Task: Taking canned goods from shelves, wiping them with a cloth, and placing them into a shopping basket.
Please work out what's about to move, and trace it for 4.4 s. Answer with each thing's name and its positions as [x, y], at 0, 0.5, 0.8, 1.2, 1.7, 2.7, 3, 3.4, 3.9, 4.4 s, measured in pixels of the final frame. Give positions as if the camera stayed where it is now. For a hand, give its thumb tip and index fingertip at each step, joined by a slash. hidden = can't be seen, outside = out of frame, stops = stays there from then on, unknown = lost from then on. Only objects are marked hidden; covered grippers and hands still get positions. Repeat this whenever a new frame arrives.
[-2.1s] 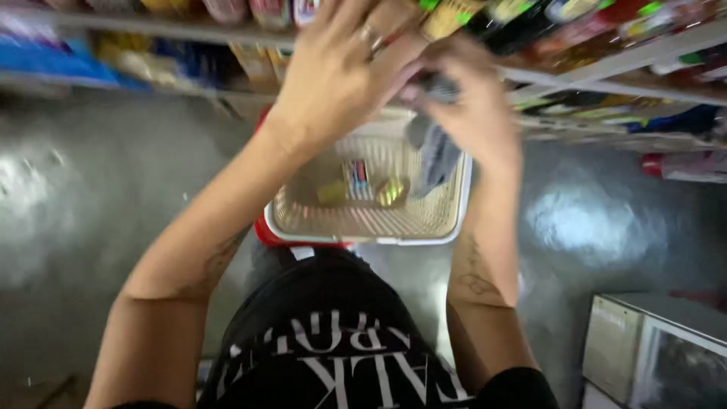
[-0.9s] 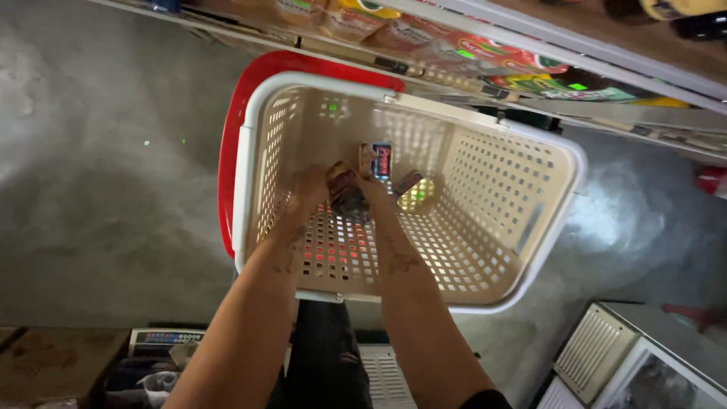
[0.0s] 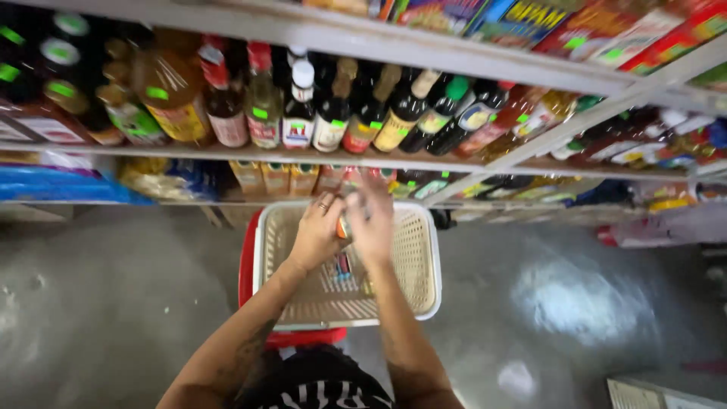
grey cloth: [362, 209] [365, 176] [352, 183] [357, 179] [384, 183] [349, 181] [364, 170] [380, 173] [375, 202] [386, 181]
orange-sided Prem can: [343, 224] [334, 167] [335, 150] [331, 154] [353, 144] [323, 158] [328, 160] [343, 168] [342, 171] [353, 217]
left hand: [350, 230]/[344, 202] [336, 167]/[327, 145] [334, 148]/[331, 136] [323, 138]/[321, 130] [373, 153]/[323, 93] [259, 141]/[327, 123] [266, 141]/[345, 134] [296, 132]/[328, 131] [356, 204]/[319, 124] [358, 258]/[353, 161]
right hand: [351, 193]/[360, 172] [370, 164]/[395, 148] [327, 193]/[362, 150] [334, 182]/[374, 146] [375, 184]/[397, 155] [342, 201]/[369, 168] [377, 181]/[399, 146] [386, 151]/[374, 128] [365, 196]/[387, 163] [364, 178]/[371, 156]

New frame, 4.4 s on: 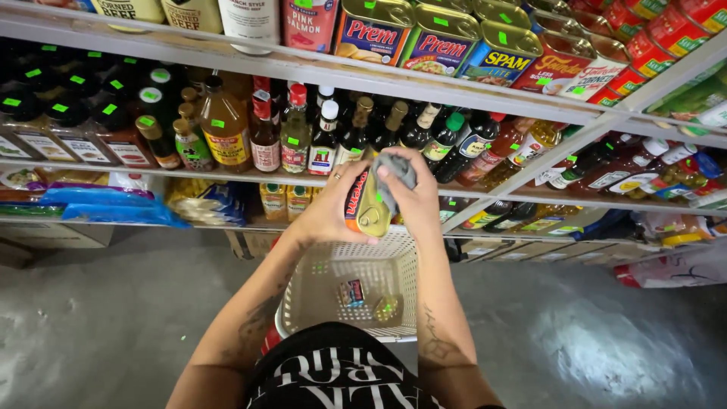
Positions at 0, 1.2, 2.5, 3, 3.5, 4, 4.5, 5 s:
grey cloth: [394, 176] [396, 187] [373, 196] [407, 183] [401, 171] [391, 195] [386, 154] [376, 163]
orange-sided Prem can: [368, 203] [364, 181] [354, 170] [371, 164] [376, 180] [376, 161] [365, 182] [366, 150]
left hand: [373, 245]/[367, 163] [335, 152]/[346, 148] [316, 169]/[363, 159] [389, 191]/[361, 145] [373, 189]/[382, 144] [378, 190]/[371, 144] [367, 199]/[371, 178] [360, 153]/[350, 145]
right hand: [376, 173]/[382, 157] [390, 176]/[392, 159] [389, 191]/[393, 170] [415, 179]/[420, 166] [391, 177]/[408, 164] [394, 206]/[398, 181] [382, 154]/[398, 129] [366, 165]/[397, 138]

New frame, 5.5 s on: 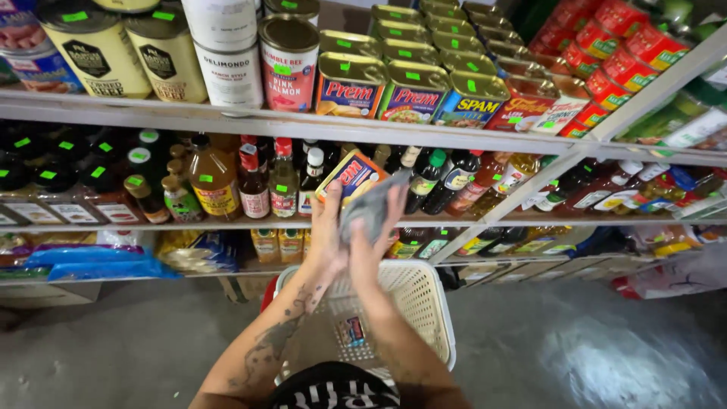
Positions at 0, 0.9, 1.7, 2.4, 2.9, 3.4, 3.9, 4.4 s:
grey cloth: [373, 207] [381, 181] [364, 216] [426, 197] [379, 187] [383, 217] [381, 204] [376, 205]
orange-sided Prem can: [350, 182] [358, 208] [352, 186] [346, 198] [350, 208] [349, 209] [351, 225] [338, 213]
left hand: [329, 184]/[331, 183] [368, 233]/[357, 216] [331, 186]/[356, 190] [350, 208]/[326, 197] [364, 226]/[339, 211] [342, 202]/[321, 184] [350, 253]/[338, 175] [327, 223]/[318, 163]
right hand: [358, 219]/[388, 191] [375, 179]/[378, 167] [345, 237]/[357, 234] [414, 196]/[438, 181] [381, 193]/[383, 184] [390, 214]/[377, 205] [385, 204]/[384, 180] [371, 209]/[371, 190]

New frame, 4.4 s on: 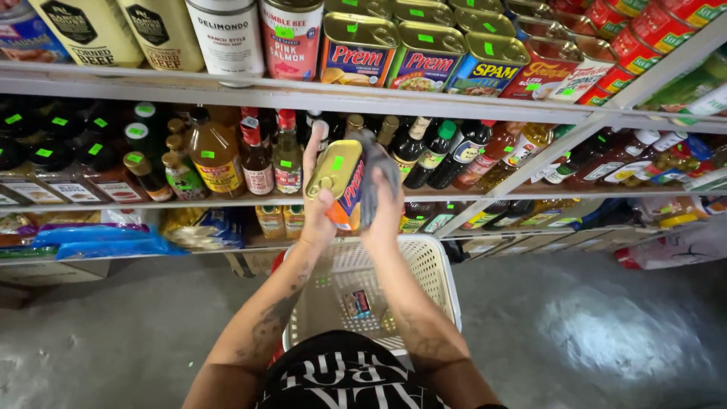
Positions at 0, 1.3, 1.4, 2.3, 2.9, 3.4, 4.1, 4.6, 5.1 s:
grey cloth: [379, 176] [397, 173] [436, 143] outside outside outside [439, 192] [404, 291] [402, 281]
orange-sided Prem can: [341, 183] [358, 114] [407, 80] outside outside outside hidden hidden hidden
blue-sided Prem can: [390, 315] [390, 315] [390, 315] [390, 315] [390, 315] [390, 315] [390, 315] [392, 301] [398, 285]
left hand: [329, 192]/[318, 131] [365, 159]/[297, 63] [389, 132]/[324, 9] outside outside outside [420, 192]/[417, 181] [381, 298]/[381, 298] [388, 281]/[380, 278]
right hand: [375, 180]/[375, 161] [367, 188]/[404, 123] [401, 143]/[444, 83] outside outside outside [429, 187]/[423, 171] [402, 267]/[409, 267] [397, 264]/[412, 266]

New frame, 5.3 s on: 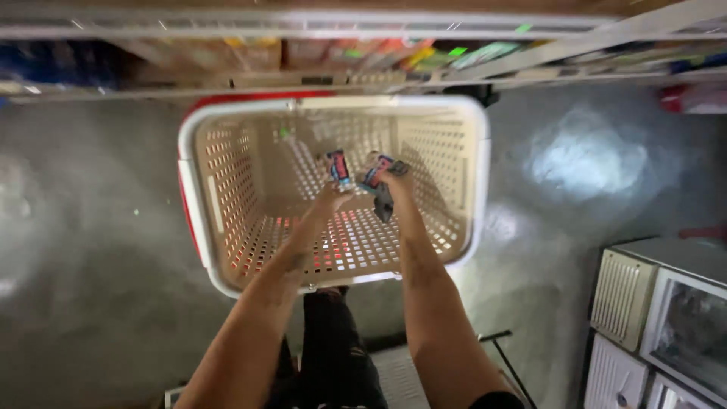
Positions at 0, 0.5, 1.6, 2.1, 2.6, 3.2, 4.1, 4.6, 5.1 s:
grey cloth: [385, 195] [384, 194] [307, 173] [366, 188] [218, 282] [364, 151] [362, 172] [360, 86] [451, 56]
blue-sided Prem can: [378, 172] [312, 212] [209, 130] [214, 172] [199, 143] [250, 223] [304, 163] [226, 183] [208, 181]
left hand: [355, 190]/[346, 179] [324, 221]/[311, 140] [218, 110]/[234, 29] [321, 177]/outside [240, 226]/[251, 41] [179, 197]/[251, 25] [330, 176]/outside outside [297, 189]/outside
right hand: [381, 169]/[388, 161] [370, 226]/[377, 153] [263, 185]/[399, 58] [308, 203]/[384, 131] [171, 333]/[247, 170] [401, 93]/[342, 45] [402, 94]/[324, 34] [370, 93]/[377, 27] [431, 93]/[457, 2]

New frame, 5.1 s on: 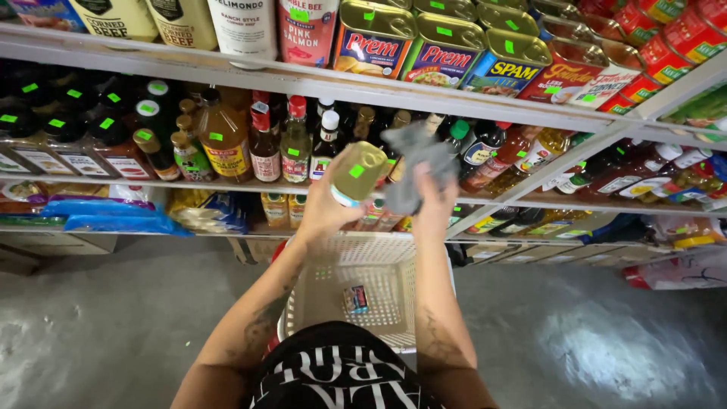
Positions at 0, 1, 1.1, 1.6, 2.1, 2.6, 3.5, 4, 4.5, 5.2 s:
grey cloth: [416, 165] [372, 167] [389, 159] [411, 154] [369, 177] [355, 180] [355, 169] [374, 171] [387, 169] [396, 183]
left hand: [369, 198]/[351, 149] [322, 161]/[354, 156] [317, 159]/[357, 155] [337, 170]/[348, 163] [377, 220]/[362, 169] [328, 167]/[351, 159] [366, 208]/[350, 162] [369, 208]/[365, 163] [324, 163]/[357, 165] [355, 165]/[342, 143]
right hand: [410, 171]/[417, 154] [360, 165]/[368, 150] [386, 154]/[381, 148] [415, 158]/[424, 146] [378, 154]/[381, 131] [344, 199]/[359, 164] [337, 192]/[334, 165] [361, 171]/[368, 148] [387, 181]/[392, 160] [379, 180]/[402, 157]

